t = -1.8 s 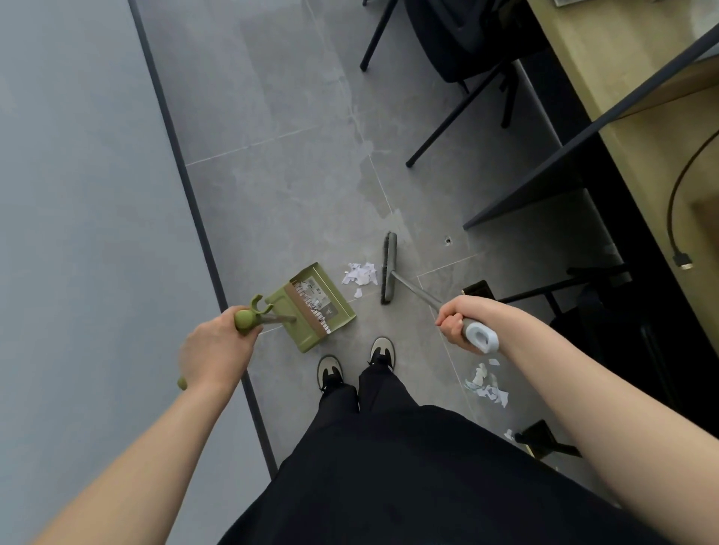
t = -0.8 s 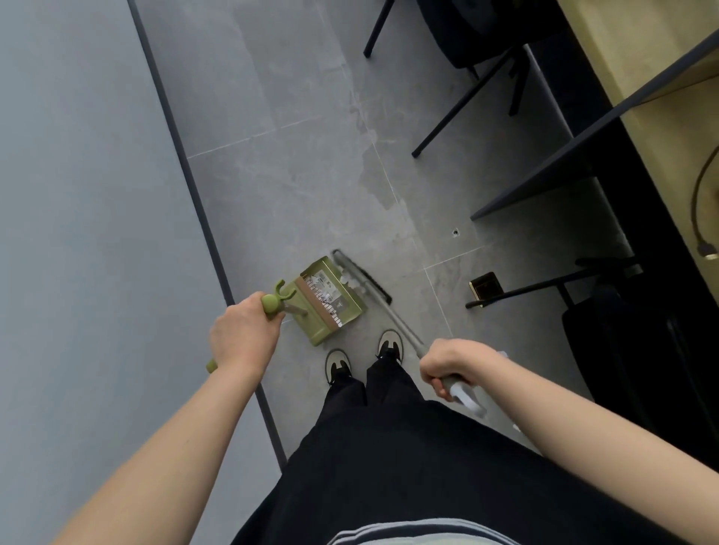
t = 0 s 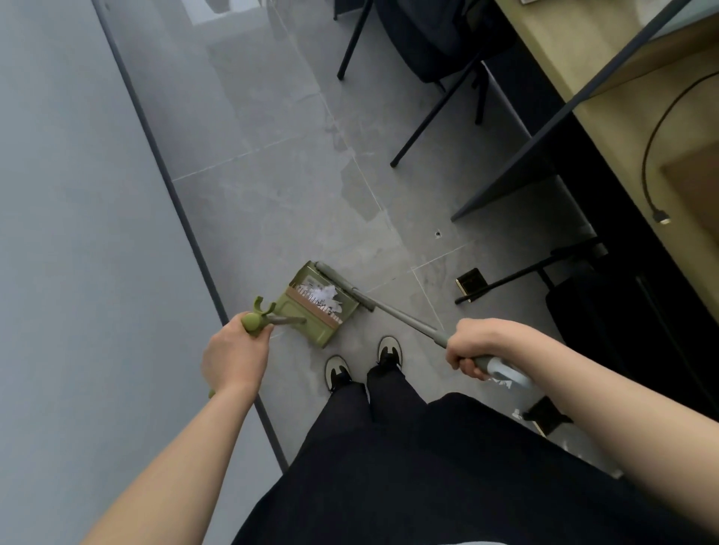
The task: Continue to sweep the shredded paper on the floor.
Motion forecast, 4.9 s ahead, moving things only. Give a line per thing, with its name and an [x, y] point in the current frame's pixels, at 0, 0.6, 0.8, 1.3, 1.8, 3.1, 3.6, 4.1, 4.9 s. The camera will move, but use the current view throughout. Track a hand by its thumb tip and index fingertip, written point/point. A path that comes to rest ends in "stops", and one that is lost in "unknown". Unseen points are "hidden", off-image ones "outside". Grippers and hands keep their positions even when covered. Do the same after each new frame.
green long-handled dustpan: [313, 307] [328, 326] [344, 344] [403, 400] [444, 474] [516, 544] outside outside outside
grey broom: [384, 308] [441, 323] [461, 325] [535, 371] [562, 441] [671, 486] outside outside outside
bunch of white shredded paper: [321, 297] [330, 312] [342, 327] [385, 369] [428, 433] [488, 497] outside outside outside
pile of white paper scraps: [490, 370] [490, 370] [490, 370] [490, 370] [490, 370] [490, 370] [508, 401] [485, 442] [488, 447]
left hand: [267, 319]/[253, 325] [277, 349]/[264, 356] [295, 374]/[280, 386] [355, 449]/[335, 459] [396, 525]/[376, 526] outside outside outside outside
right hand: [461, 365]/[458, 366] [505, 372]/[503, 369] [526, 374]/[522, 374] [609, 416]/[606, 420] [673, 520]/[672, 530] outside outside outside outside

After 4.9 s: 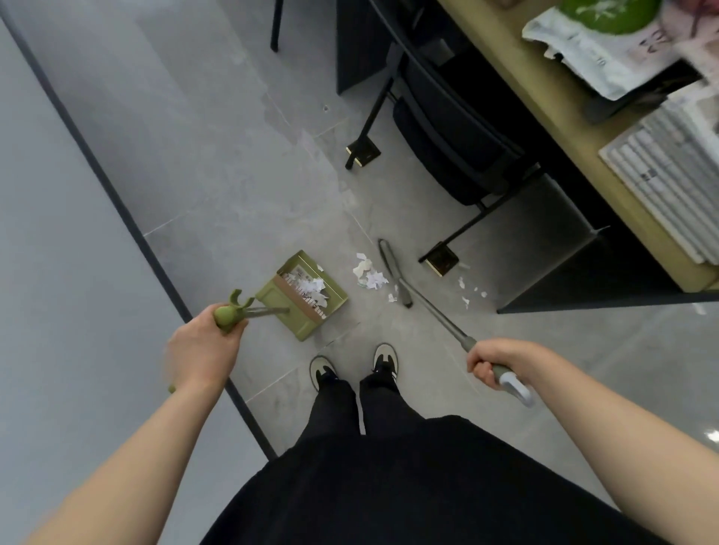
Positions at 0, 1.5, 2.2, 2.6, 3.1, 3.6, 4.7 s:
green long-handled dustpan: [299, 298] [365, 316] [317, 372] [278, 419] [277, 436] [286, 442] [299, 401]
grey broom: [419, 297] [537, 313] [449, 358] [381, 377] [424, 353] [403, 382] [372, 314]
bunch of white shredded paper: [309, 288] [373, 306] [327, 360] [289, 405] [286, 423] [295, 428] [306, 388]
pile of white paper scraps: [370, 273] [370, 273] [370, 273] [350, 299] [335, 346] [335, 346] [330, 331]
left hand: [244, 312]/[228, 311] [315, 339]/[296, 343] [266, 403]/[253, 404] [236, 450]/[227, 450] [231, 476]/[220, 483] [246, 483]/[235, 492] [256, 454]/[246, 460]
right hand: [476, 375]/[478, 368] [556, 362]/[561, 354] [474, 402]/[476, 395] [414, 414]/[423, 409] [462, 399]/[466, 398] [431, 427]/[432, 423] [430, 369]/[431, 375]

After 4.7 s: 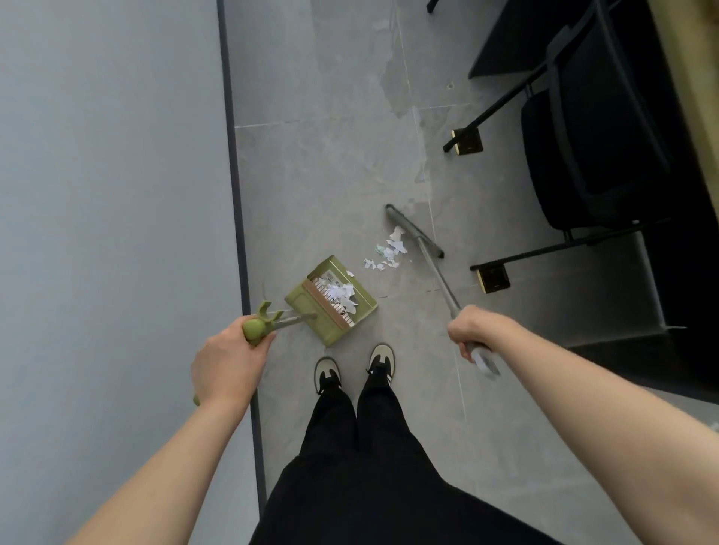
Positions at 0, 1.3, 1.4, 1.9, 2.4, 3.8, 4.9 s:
green long-handled dustpan: [328, 302] [316, 302] [316, 303] [309, 312] [306, 321] [462, 464] outside
grey broom: [431, 262] [367, 314] [364, 319] [389, 303] [362, 326] [540, 515] outside
bunch of white shredded paper: [339, 294] [329, 295] [328, 296] [319, 303] [319, 309] [478, 462] outside
left hand: [269, 326]/[256, 329] [272, 314]/[261, 316] [270, 316]/[259, 318] [262, 327]/[250, 331] [259, 333]/[246, 337] [431, 451]/[410, 440] outside
right hand: [465, 341]/[462, 347] [451, 394]/[439, 393] [448, 401]/[438, 397] [456, 374]/[446, 372] [417, 400]/[409, 400] outside outside

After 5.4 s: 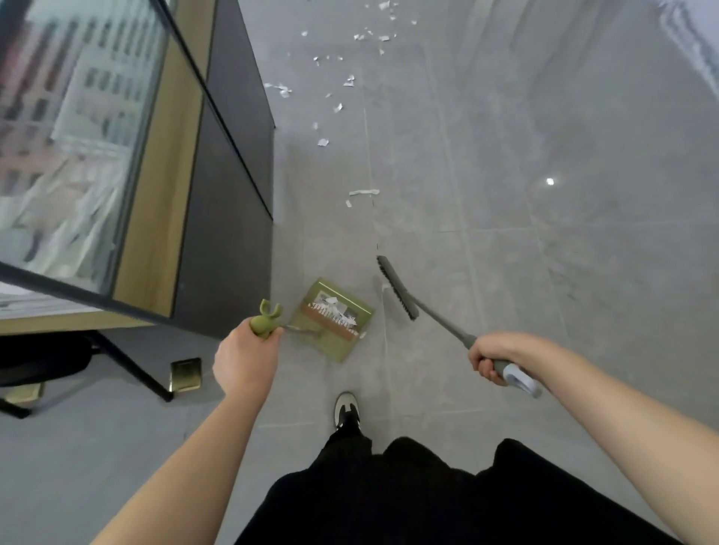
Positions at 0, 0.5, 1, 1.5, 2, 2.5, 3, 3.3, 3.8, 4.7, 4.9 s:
green long-handled dustpan: [330, 321] [343, 222] [344, 157] [355, 159] [352, 141] [342, 128] [334, 95] [339, 64] [345, 28] [320, 6] [318, 1]
grey broom: [425, 308] [438, 225] [429, 227] [430, 215] [434, 161] [416, 113] [403, 91] [396, 50] [390, 1] outside outside
bunch of white shredded paper: [334, 309] [345, 212] [344, 149] [355, 151] [352, 132] [342, 119] [335, 88] [338, 59] [345, 23] [321, 2] outside
white paper scraps with long strip: [364, 193] [364, 193] [364, 193] [364, 193] [364, 193] [385, 94] [375, 77] [375, 42] outside outside outside
left hand: [277, 325]/[264, 333] [301, 225]/[289, 235] [310, 176]/[300, 190] [320, 174]/[306, 185] [316, 155]/[302, 166] [306, 139]/[297, 152] [299, 98]/[288, 106] [308, 69]/[299, 78] [323, 31]/[312, 40] [296, 9]/[286, 17] [295, 4]/[285, 12]
right hand: [481, 370]/[480, 364] [508, 258]/[503, 257] [492, 230]/[490, 222] [497, 214]/[493, 207] [495, 162]/[492, 158] [471, 117]/[468, 114] [461, 90]/[457, 87] [442, 55]/[440, 53] outside outside outside

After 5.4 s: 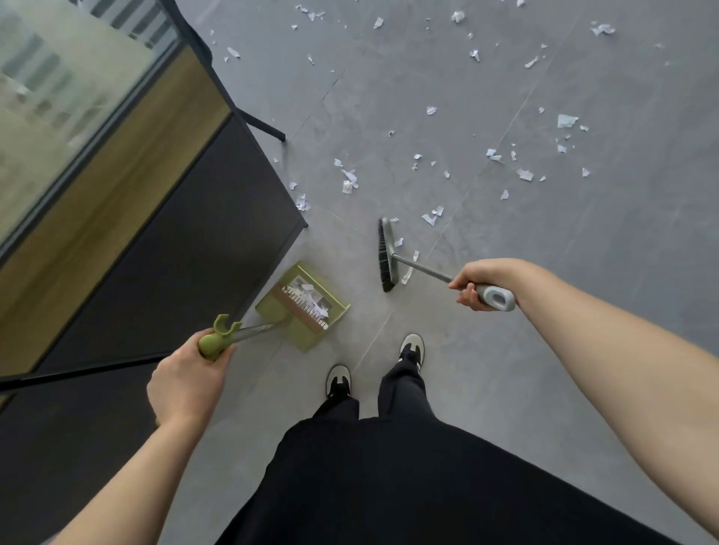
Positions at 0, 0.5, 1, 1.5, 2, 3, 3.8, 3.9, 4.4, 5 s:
green long-handled dustpan: [300, 307] [354, 271] [374, 254] [410, 254] [447, 248] [447, 261] [444, 265] [446, 265] [444, 274] [507, 292]
grey broom: [416, 265] [428, 216] [424, 193] [519, 229] [585, 192] [556, 248] [531, 270] [510, 277] [481, 300] [556, 341]
bunch of white shredded paper: [308, 298] [359, 261] [380, 246] [417, 245] [455, 243] [456, 256] [455, 261] [457, 261] hidden hidden
white paper scraps with long strip: [409, 266] [448, 225] [454, 218] [508, 231] [566, 216] [566, 216] [540, 232] [531, 228] hidden hidden
left hand: [233, 342]/[217, 336] [292, 310]/[272, 305] [320, 297]/[301, 290] [352, 279]/[336, 272] [390, 257]/[374, 251] [405, 257]/[394, 252] [402, 259]/[390, 258] [404, 259]/[393, 257] [401, 270]/[389, 266] [464, 277]/[455, 270]
right hand: [452, 293]/[458, 296] [464, 240]/[469, 237] [442, 209]/[450, 208] [547, 253]/[555, 258] [619, 215]/[627, 222] [621, 311]/[629, 306] [574, 337]/[569, 332] [560, 345]/[555, 342] [529, 370]/[522, 368] [588, 444]/[591, 442]

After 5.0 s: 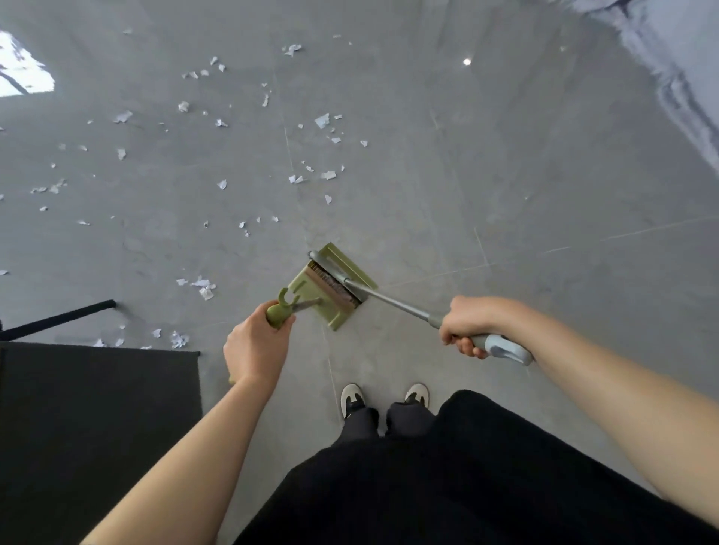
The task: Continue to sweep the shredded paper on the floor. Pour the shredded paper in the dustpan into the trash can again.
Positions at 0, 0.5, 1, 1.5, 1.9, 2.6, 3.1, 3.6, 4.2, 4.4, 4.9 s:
green long-handled dustpan: [329, 291] [487, 307] outside outside outside outside outside outside hidden hidden hidden
grey broom: [380, 296] [546, 338] outside outside outside outside outside hidden hidden hidden hidden
left hand: [290, 310]/[283, 309] [439, 309]/[431, 299] [674, 393]/[659, 380] outside outside outside outside outside unknown
right hand: [451, 341]/[450, 338] [602, 416]/[608, 412] outside outside outside outside outside unknown

